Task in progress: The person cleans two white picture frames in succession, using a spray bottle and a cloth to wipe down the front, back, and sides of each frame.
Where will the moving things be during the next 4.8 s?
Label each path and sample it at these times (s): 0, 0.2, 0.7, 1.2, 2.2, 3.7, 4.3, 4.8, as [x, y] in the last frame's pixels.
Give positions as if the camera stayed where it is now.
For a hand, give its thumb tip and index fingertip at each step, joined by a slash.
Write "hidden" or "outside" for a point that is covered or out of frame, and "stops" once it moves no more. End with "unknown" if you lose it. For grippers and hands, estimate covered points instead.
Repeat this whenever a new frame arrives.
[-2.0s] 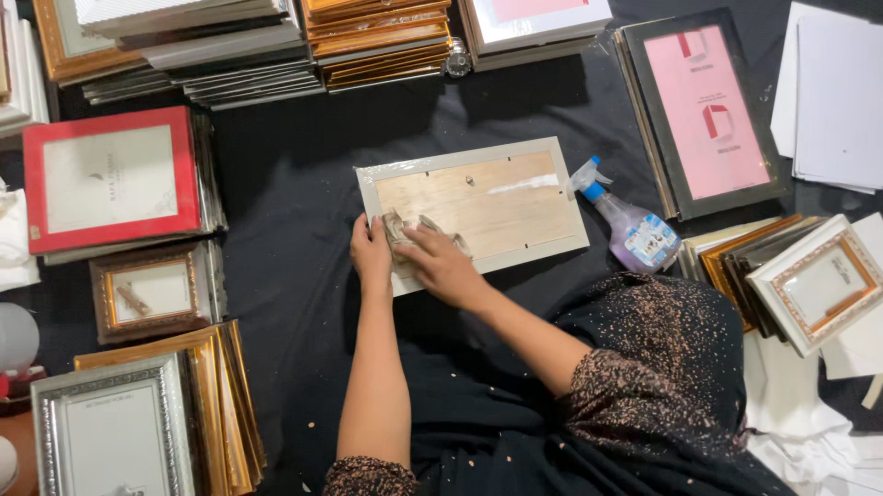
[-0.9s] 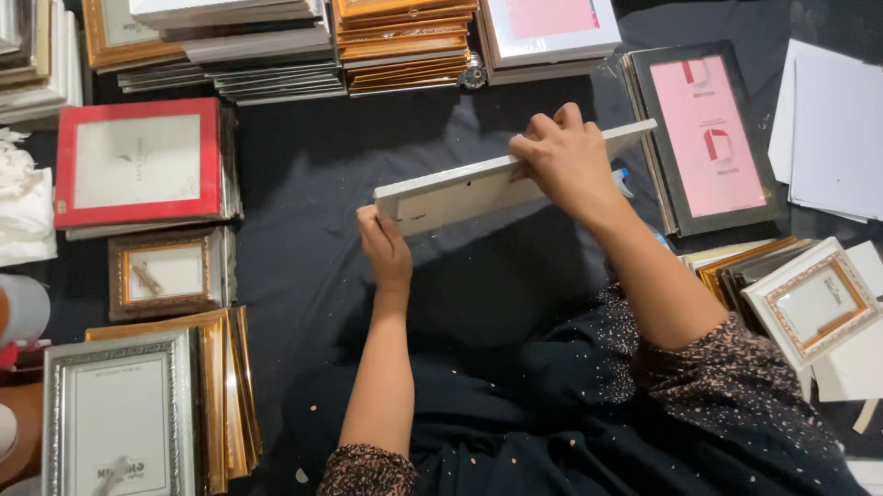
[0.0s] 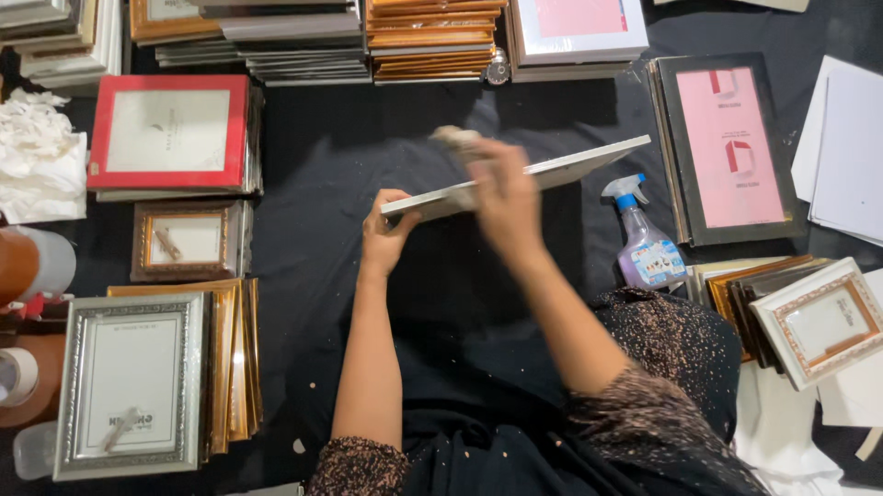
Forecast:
white picture frame with gold trim: [521, 176] [518, 184] [523, 184] [505, 192] [502, 188] [500, 193] [498, 192] [509, 188]
beige cleaning cloth: [459, 154] [403, 199] [502, 169] [534, 172] [610, 152] [607, 166] [552, 161] [608, 168]
left hand: [422, 213]/[408, 198] [406, 222]/[404, 206] [416, 209]/[399, 208] [412, 216]/[393, 214] [410, 211]/[391, 208] [411, 214]/[390, 211] [409, 215]/[390, 213] [406, 213]/[389, 198]
right hand: [473, 165]/[472, 150] [389, 215]/[387, 202] [462, 184]/[462, 185] [539, 158]/[544, 162] [634, 127]/[629, 131] [539, 165]/[544, 156] [517, 174]/[524, 161] [649, 155]/[627, 141]

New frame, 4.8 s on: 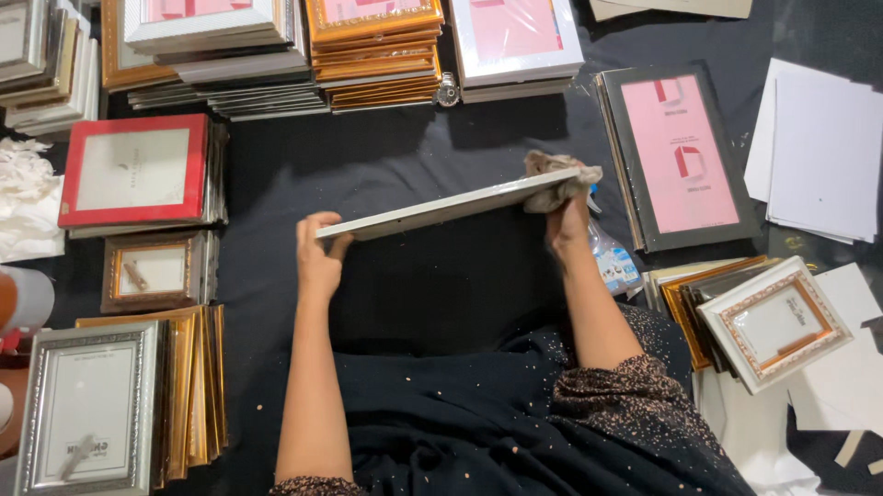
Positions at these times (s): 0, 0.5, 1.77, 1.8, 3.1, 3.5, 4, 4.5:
white picture frame with gold trim: [455, 205] [421, 223] [380, 228] [379, 227] [423, 200] [441, 188] [455, 189] [450, 184]
beige cleaning cloth: [555, 180] [536, 206] [495, 196] [495, 197] [383, 212] [387, 234] [391, 240] [381, 238]
left hand: [354, 234]/[336, 220] [492, 215]/[487, 206] [448, 219]/[443, 215] [447, 220]/[442, 217] [386, 253]/[366, 212] [370, 250]/[366, 238] [366, 234]/[384, 239] [375, 248]/[380, 235]
right hand: [591, 166]/[572, 154] [567, 201]/[548, 186] [520, 185]/[496, 185] [521, 188]/[496, 187] [358, 229]/[380, 199] [339, 269]/[334, 250] [386, 251]/[375, 237] [357, 259]/[362, 240]

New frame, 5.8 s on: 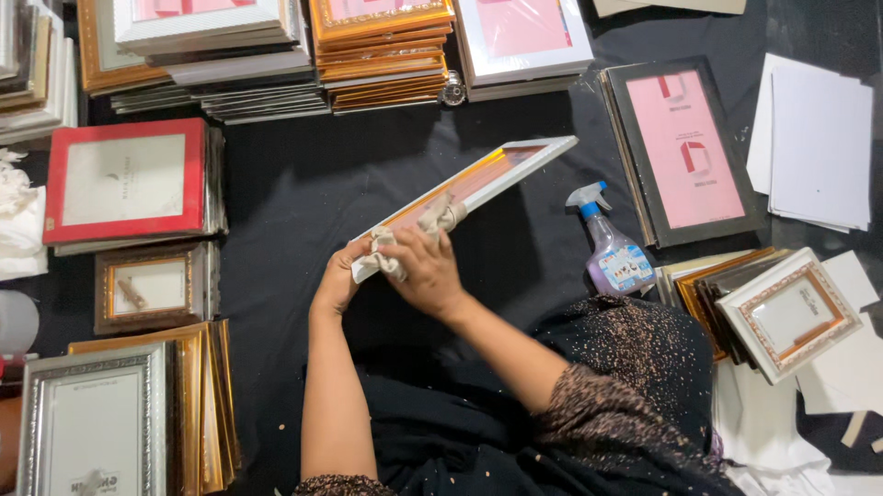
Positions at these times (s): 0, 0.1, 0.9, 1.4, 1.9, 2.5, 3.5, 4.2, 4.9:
white picture frame with gold trim: [462, 190] [463, 191] [449, 198] [457, 194] [455, 193] [443, 202] [436, 221] [435, 228] [472, 226]
beige cleaning cloth: [410, 237] [432, 226] [551, 128] [566, 125] [580, 158] [551, 181] [525, 172] [526, 164] hidden
left hand: [388, 264]/[387, 251] [387, 264]/[387, 248] [388, 259]/[389, 243] [387, 258]/[389, 243] [365, 233]/[343, 225] [450, 249]/[437, 209] [491, 251]/[495, 238] [483, 255]/[492, 245] [496, 268]/[514, 253]
right hand: [382, 271]/[381, 250] [414, 235]/[419, 222] [557, 128]/[573, 119] [592, 100]/[574, 104] [612, 133]/[588, 157] [590, 182]/[577, 179] [545, 172]/[566, 140] [535, 167]/[565, 139] [550, 193]/[562, 174]

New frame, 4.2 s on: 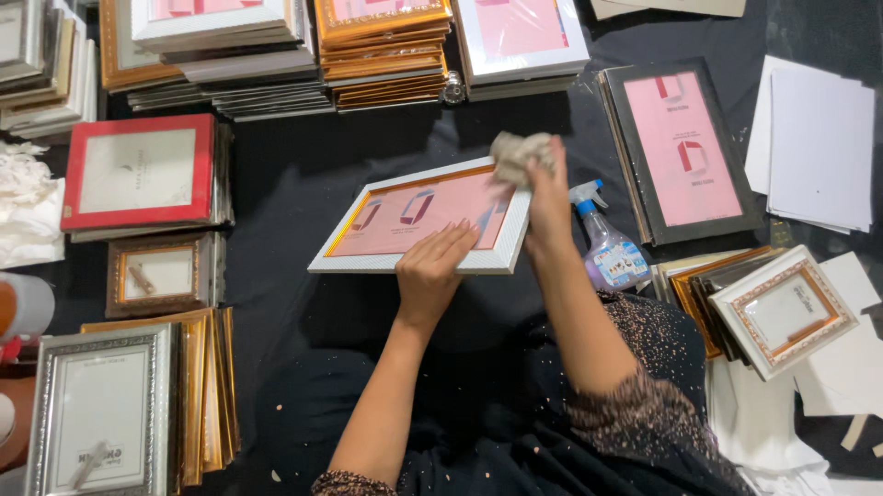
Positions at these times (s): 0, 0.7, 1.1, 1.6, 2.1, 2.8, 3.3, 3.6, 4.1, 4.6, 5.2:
white picture frame with gold trim: [425, 215] [463, 216] [482, 226] [471, 212] [451, 224] [441, 226] [444, 224] [451, 222] stops
beige cleaning cloth: [519, 157] hidden hidden [599, 265] [571, 237] [552, 144] [493, 194] [458, 174] [461, 209] [399, 173] [498, 169]
left hand: [472, 243]/[480, 232] [486, 256]/[503, 242] [411, 242]/[391, 226] [384, 241]/[369, 242] [369, 223]/[366, 233] [356, 229]/[360, 227] [349, 220]/[362, 234] [356, 220]/[366, 229] [347, 219]/[364, 230] [350, 222]/[365, 229] [352, 218]/[370, 225]
right hand: [526, 160]/[557, 134] [540, 185]/[554, 168] [577, 196]/[581, 191] [554, 178]/[568, 172] [530, 181]/[542, 173] [550, 118]/[554, 115] [493, 205]/[501, 184] [454, 187]/[457, 163] [468, 221]/[457, 199] [389, 199]/[382, 179] [493, 179]/[490, 159]

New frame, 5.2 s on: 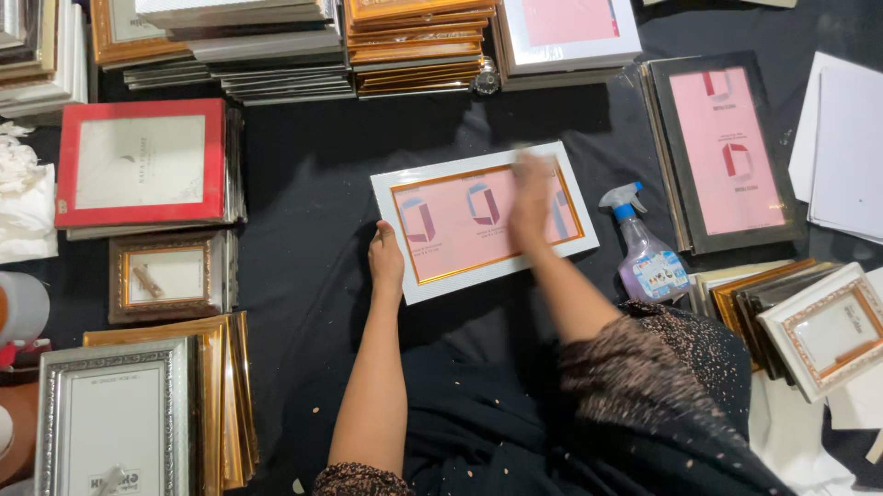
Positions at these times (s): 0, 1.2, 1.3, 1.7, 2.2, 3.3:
white picture frame with gold trim: [484, 220] [480, 227] [481, 226] [482, 223] [481, 223] [445, 220]
beige cleaning cloth: [531, 165] [432, 268] [482, 247] [530, 166] [537, 154] [581, 198]
left hand: [377, 217]/[392, 223] [378, 224]/[391, 236] [379, 223]/[394, 234] [381, 219]/[394, 233] [379, 221]/[391, 232] [339, 227]/[348, 230]
right hand: [526, 176]/[523, 154] [449, 290]/[424, 272] [495, 263]/[474, 244] [534, 179]/[533, 162] [539, 166]/[519, 150] [578, 221]/[565, 197]

